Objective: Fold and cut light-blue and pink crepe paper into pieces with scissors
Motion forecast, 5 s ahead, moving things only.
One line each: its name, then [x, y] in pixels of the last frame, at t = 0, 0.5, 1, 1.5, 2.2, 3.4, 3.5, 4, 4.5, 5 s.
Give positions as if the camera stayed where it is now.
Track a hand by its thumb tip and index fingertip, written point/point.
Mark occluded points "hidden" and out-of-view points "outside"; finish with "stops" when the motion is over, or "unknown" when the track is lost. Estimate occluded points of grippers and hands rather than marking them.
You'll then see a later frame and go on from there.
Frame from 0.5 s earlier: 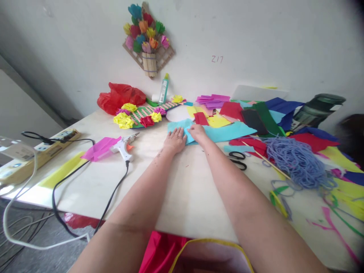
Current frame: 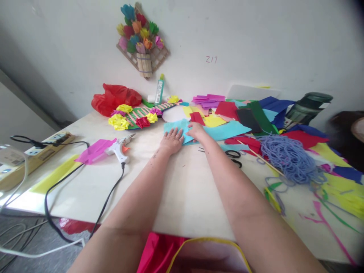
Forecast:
left hand: [183, 138]/[182, 130] [184, 138]/[182, 131] [187, 140]/[184, 132] [184, 141]/[181, 131] [161, 122]/[158, 113] [145, 125]/[147, 121] [147, 125]/[149, 121] [150, 129]/[153, 125] [155, 129]/[157, 125] [185, 132]/[186, 127]
right hand: [186, 134]/[187, 127] [188, 134]/[185, 126] [190, 136]/[185, 126] [177, 130]/[176, 127] [172, 139]/[175, 131] unknown

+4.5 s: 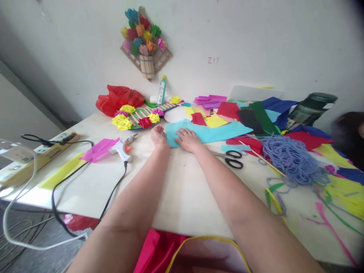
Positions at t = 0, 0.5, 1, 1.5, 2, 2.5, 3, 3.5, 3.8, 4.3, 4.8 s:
black-handled scissors: [226, 157] [226, 157] [226, 157] [226, 157] [226, 157] [239, 166] [237, 163] [242, 168] [247, 172] [222, 164] [210, 158]
left hand: [157, 129]/[159, 125] [187, 132]/[187, 127] [190, 137]/[188, 131] [191, 139]/[188, 132] [193, 139]/[191, 132] unknown

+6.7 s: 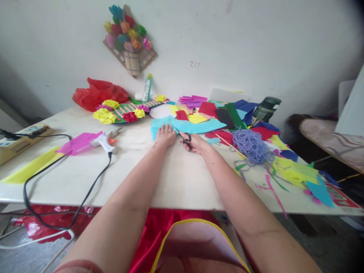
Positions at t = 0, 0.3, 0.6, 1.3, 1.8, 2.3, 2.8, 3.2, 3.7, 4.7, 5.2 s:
right hand: [180, 130]/[182, 140] [179, 131]/[182, 141] [178, 133]/[182, 142] [179, 126]/[182, 138] [178, 127]/[182, 138] [178, 128]/[183, 137] [178, 128]/[182, 138] [177, 126]/[181, 136] [175, 127]/[180, 135] [171, 128]/[178, 133] [169, 129]/[177, 133]

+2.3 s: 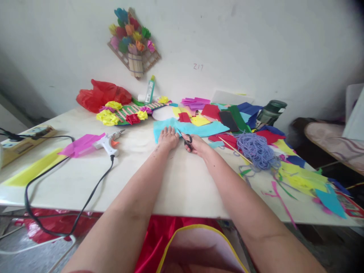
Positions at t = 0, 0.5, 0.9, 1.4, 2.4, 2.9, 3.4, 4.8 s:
right hand: [181, 131]/[186, 140] [181, 131]/[186, 141] [181, 128]/[184, 139] [178, 130]/[183, 138] [175, 131]/[181, 135] stops

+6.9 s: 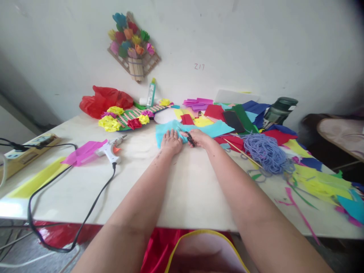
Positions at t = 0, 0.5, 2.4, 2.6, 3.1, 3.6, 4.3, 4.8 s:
black-handled scissors: [189, 137] [200, 136] [182, 132] [183, 131] [189, 133] [190, 134] [188, 135] [184, 133]
left hand: [181, 138]/[176, 132] [181, 139]/[176, 132] [175, 133]/[175, 135] [176, 132]/[176, 132] [176, 132]/[174, 128] [175, 131]/[175, 129] [175, 132]/[174, 130] [169, 129]/[169, 129]
right hand: [179, 130]/[187, 136] [191, 131]/[197, 136] [175, 128]/[179, 134] [176, 128]/[180, 133] [183, 126]/[186, 133] [184, 126]/[190, 136] [182, 127]/[187, 138] [177, 128]/[183, 136]

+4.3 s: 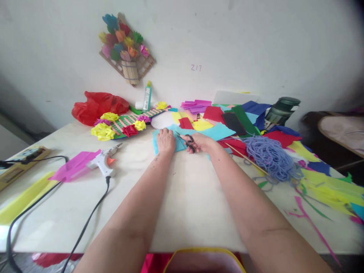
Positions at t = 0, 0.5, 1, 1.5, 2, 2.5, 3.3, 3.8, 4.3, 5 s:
black-handled scissors: [187, 141] [183, 139] [178, 139] [177, 138] [177, 137] [178, 136] [176, 133] [177, 133] [175, 131] [175, 129]
left hand: [174, 137]/[173, 135] [167, 135]/[167, 135] stops
right hand: [180, 133]/[186, 144] [175, 134]/[182, 142] [172, 140]/[180, 146] [171, 140]/[179, 144] [172, 137]/[178, 143] [172, 137]/[178, 135] [173, 134]/[178, 132] [172, 134]/[178, 131] [171, 132]/[178, 129] [170, 131]/[176, 127]

